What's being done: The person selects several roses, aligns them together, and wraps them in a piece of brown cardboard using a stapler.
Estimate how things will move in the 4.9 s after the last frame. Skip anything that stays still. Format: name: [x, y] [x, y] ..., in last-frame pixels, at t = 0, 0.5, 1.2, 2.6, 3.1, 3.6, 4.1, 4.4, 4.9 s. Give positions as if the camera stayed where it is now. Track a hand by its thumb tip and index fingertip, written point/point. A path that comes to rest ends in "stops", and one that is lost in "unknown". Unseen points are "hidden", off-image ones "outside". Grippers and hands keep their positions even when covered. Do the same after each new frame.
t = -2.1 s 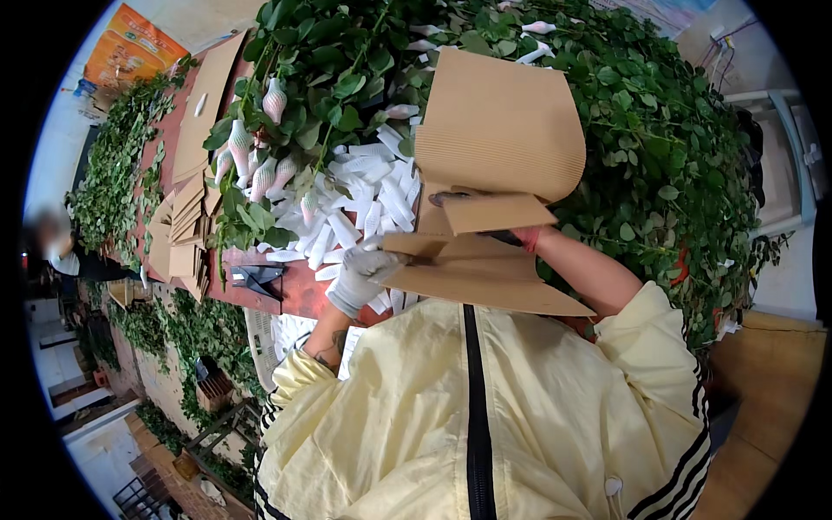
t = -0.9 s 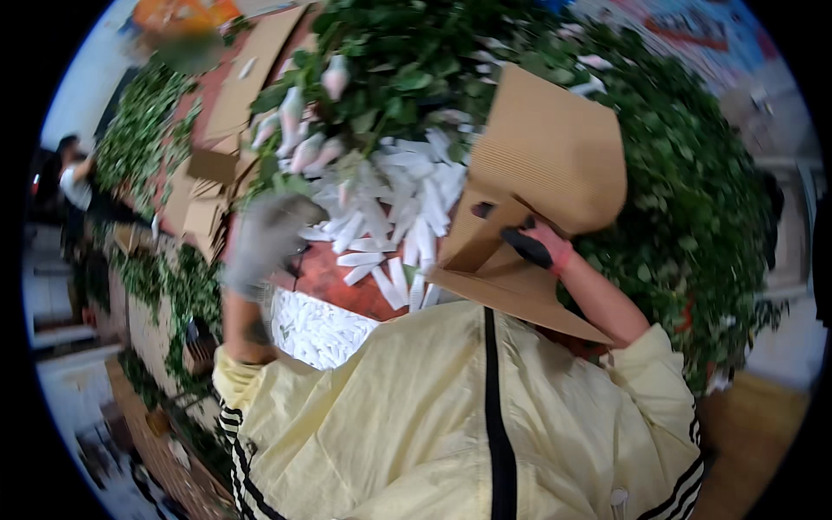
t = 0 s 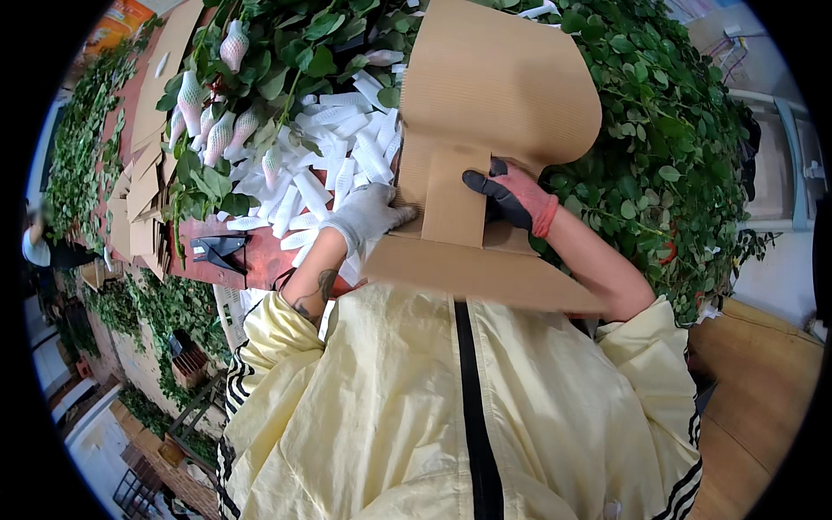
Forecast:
large corrugated cardboard sheet: [484, 159] [485, 157] [478, 158] [459, 128] [484, 120] [540, 177] stops
bunch of pink roses: hidden hidden hidden hidden hidden [583, 46] outside [576, 29] outside
left hand: [407, 213]/[397, 204] [413, 217]/[395, 214] [401, 219]/[381, 211] [417, 218]/[394, 193] [465, 8]/outside outside/[513, 36] [531, 35]/[528, 30] outside [561, 87]/[538, 66]
right hand: [467, 179]/[456, 173] [467, 179]/[463, 177] [456, 182]/[479, 187] [471, 248]/[479, 252] [617, 14]/outside [591, 58]/[577, 35] [656, 16]/outside [602, 39]/[589, 12] [675, 14]/[681, 6]

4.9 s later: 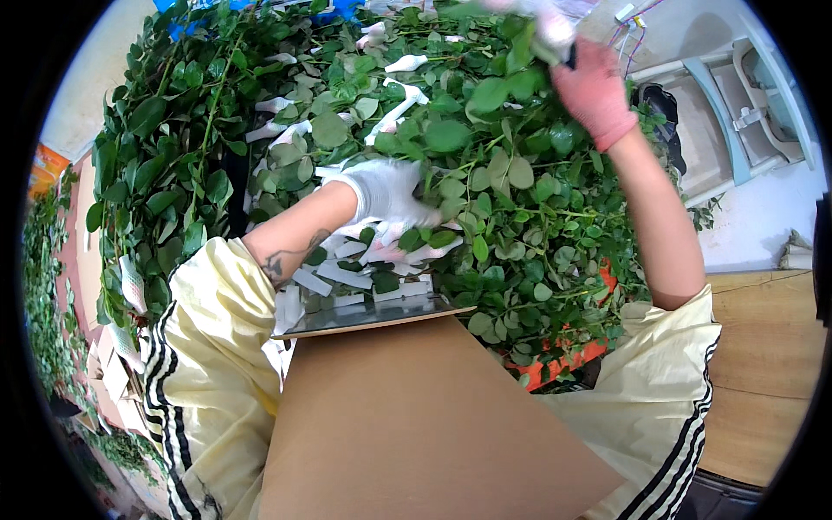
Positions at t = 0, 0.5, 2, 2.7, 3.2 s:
bunch of pink roses: [536, 45] [709, 48] hidden [513, 113] [505, 138]
left hand: [441, 212]/[416, 184] [391, 135]/[393, 138] [428, 115]/[419, 108] [440, 190]/[436, 173] [433, 117]/[456, 139]
right hand: [562, 57]/[568, 40] [722, 30]/[719, 25] unknown

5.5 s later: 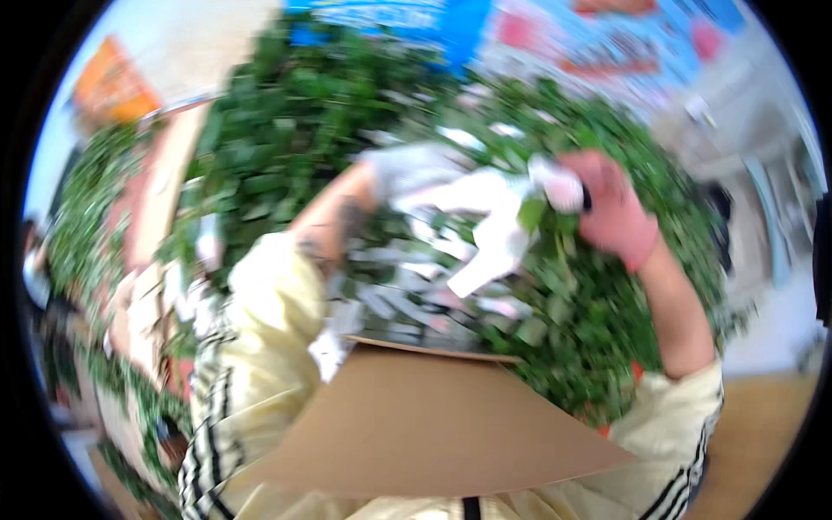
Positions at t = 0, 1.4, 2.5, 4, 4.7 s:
large corrugated cardboard sheet: [429, 416] [434, 332] [425, 341] stops
bunch of pink roses: [526, 214] hidden hidden [460, 329] [459, 332]
left hand: [464, 202]/[475, 198] [374, 322]/[369, 276] [370, 437]/[362, 388] [434, 414]/[431, 397] [422, 418]/[431, 397]

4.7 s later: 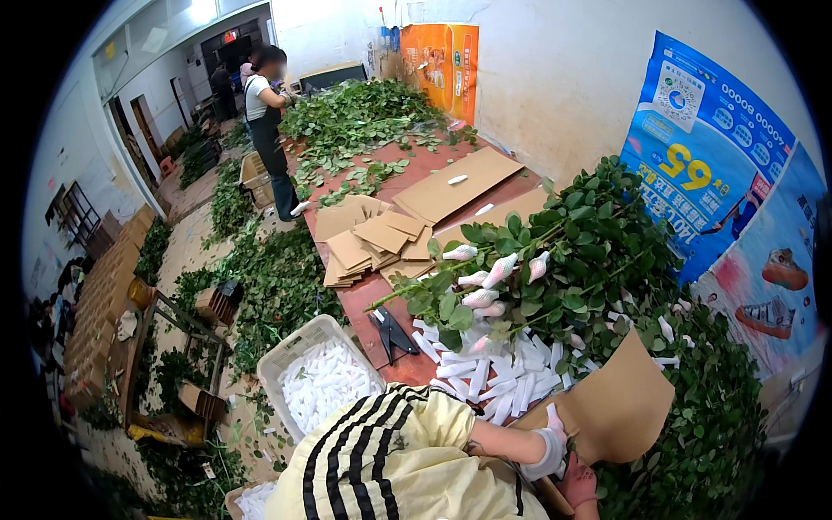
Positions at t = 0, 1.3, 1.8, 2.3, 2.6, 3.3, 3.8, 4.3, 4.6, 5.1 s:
white foam net sleeve: hidden hidden hidden hidden hidden hidden hidden hidden [595, 434] [612, 449]
left hand: [533, 476]/[546, 468] [522, 470]/[531, 459] [522, 468]/[517, 466] [531, 437]/[545, 426] [546, 448]/[568, 423] [537, 436]/[554, 429] [535, 442]/[551, 438] [539, 440]/[565, 428] [534, 443]/[559, 431] [528, 447]/[555, 430]
right hand: [555, 482]/[574, 454] [570, 489]/[579, 469] [584, 493]/[599, 469] [573, 491]/[586, 470] [593, 508]/[607, 483] [565, 493]/[578, 465] [596, 493]/[611, 470] [570, 494]/[581, 470] [592, 467]/[603, 453] [612, 488]/[626, 463]

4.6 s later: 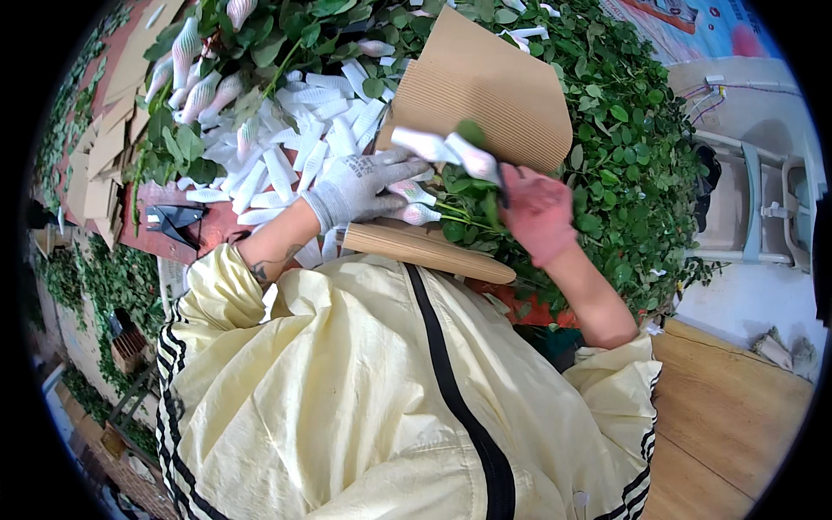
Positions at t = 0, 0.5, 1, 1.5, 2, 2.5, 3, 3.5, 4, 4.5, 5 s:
bunch of pink roses: [465, 192] [474, 193] [465, 195] [442, 191] [440, 187] [429, 189] [428, 186] [431, 189] [423, 188] [429, 185] [428, 184]
white foam net sleeve: [476, 159] [515, 170] [483, 231] [407, 203] [416, 194] [408, 195] [408, 195] [408, 195] [389, 195] hidden hidden
left hand: [403, 204]/[425, 169] [400, 212]/[419, 171] [392, 198]/[421, 162] [372, 214]/[374, 188] [381, 215]/[389, 207] [352, 210]/[358, 200] [380, 225]/[391, 220] [383, 214]/[393, 201] [349, 194]/[354, 180] [381, 220]/[391, 209] [394, 223]/[396, 209]
right hand: [501, 197]/[505, 173] [546, 215]/[546, 178] [543, 258]/[523, 224] [443, 242]/[434, 219] [423, 236]/[426, 222] [423, 237]/[427, 221] [434, 220]/[440, 212] [433, 215]/[432, 203] [426, 212]/[417, 196] [427, 215]/[413, 192] [438, 215]/[427, 190]

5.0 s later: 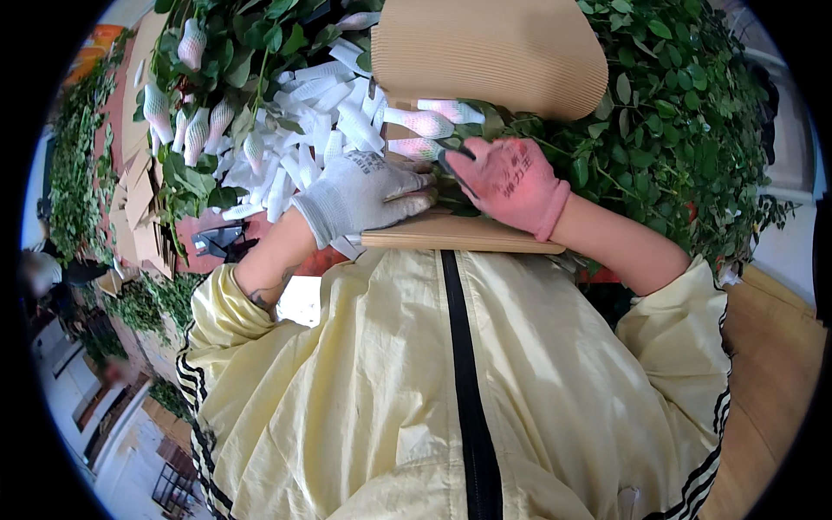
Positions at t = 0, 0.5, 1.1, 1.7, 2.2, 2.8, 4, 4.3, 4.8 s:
bunch of pink roses: [455, 149] [454, 158] [453, 157] [458, 157] [458, 162] [467, 167] [460, 158] stops
white foam net sleeve: [451, 112] [451, 112] [451, 112] [451, 112] [451, 112] [451, 112] [451, 112] [451, 112] [431, 108]
left hand: [423, 202]/[426, 184] [387, 159]/[397, 142] [414, 201]/[426, 181] [423, 189]/[432, 156] [402, 140]/[403, 121] [420, 166]/[433, 129] [430, 168]/[438, 138] [429, 164]/[437, 135] [401, 116]/[396, 107]
right hand: [474, 181]/[457, 156] [471, 163]/[456, 138] [472, 168]/[459, 145] [481, 143]/[459, 114] [473, 145]/[456, 122] [478, 149]/[465, 130] [469, 126]/[470, 110] [467, 123]/[464, 104] [470, 122]/[467, 99]

